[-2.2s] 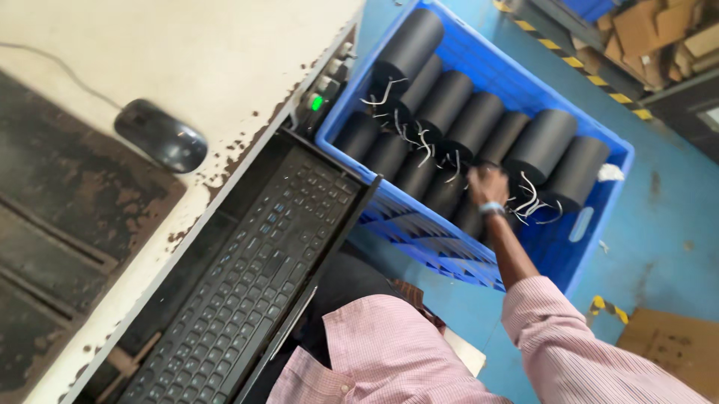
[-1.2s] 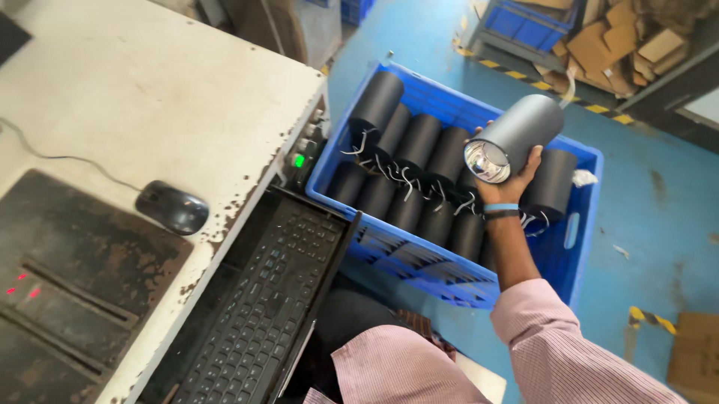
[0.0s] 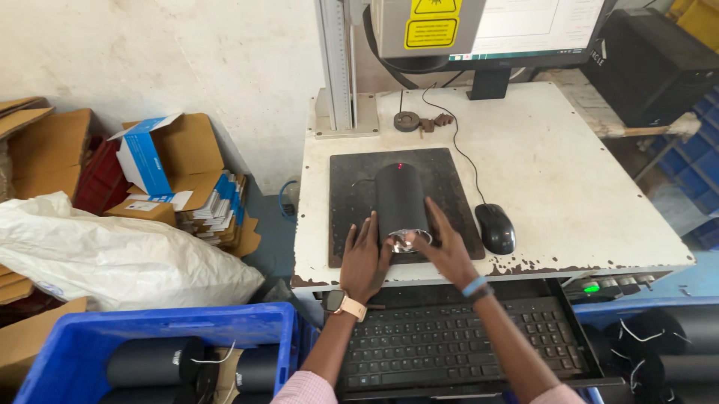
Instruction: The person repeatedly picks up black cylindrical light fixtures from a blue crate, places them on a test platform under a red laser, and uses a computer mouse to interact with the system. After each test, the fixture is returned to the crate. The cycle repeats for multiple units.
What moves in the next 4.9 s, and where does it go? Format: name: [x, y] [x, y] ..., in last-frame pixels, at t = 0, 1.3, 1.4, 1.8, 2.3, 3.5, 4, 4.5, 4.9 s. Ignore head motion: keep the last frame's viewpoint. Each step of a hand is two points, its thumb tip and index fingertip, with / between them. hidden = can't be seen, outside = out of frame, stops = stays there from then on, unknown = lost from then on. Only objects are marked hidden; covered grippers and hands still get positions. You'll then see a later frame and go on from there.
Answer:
left hand: [388, 240]/[371, 214] [388, 238]/[369, 211] [389, 238]/[369, 210] [390, 238]/[370, 210] [389, 239]/[369, 210] [406, 247]/[354, 209] [321, 254]/[269, 239] [337, 285]/[288, 254] [338, 285]/[288, 256]
right hand: [407, 231]/[430, 191] [418, 241]/[430, 212] [418, 242]/[429, 212] [419, 241]/[430, 213] [417, 241]/[429, 212] [474, 348]/[482, 331] [483, 320]/[494, 329] [467, 219]/[475, 201] [469, 219]/[475, 202]

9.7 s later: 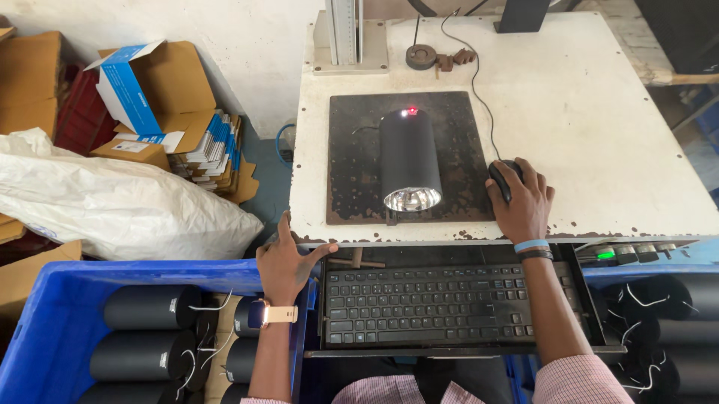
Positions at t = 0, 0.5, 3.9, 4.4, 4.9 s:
right hand: [489, 183]/[496, 163] [491, 183]/[499, 163] outside outside outside

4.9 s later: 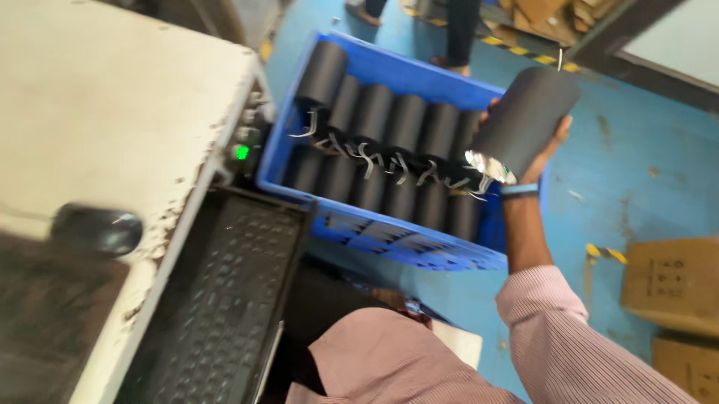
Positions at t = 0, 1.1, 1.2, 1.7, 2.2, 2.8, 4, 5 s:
black cylindrical light fixture: [524, 123] outside outside outside outside outside outside outside
left hand: [91, 362]/[26, 376] outside outside outside outside outside outside outside
right hand: [563, 132]/[517, 99] outside outside outside outside outside [183, 369]/[217, 338] [20, 280]/outside

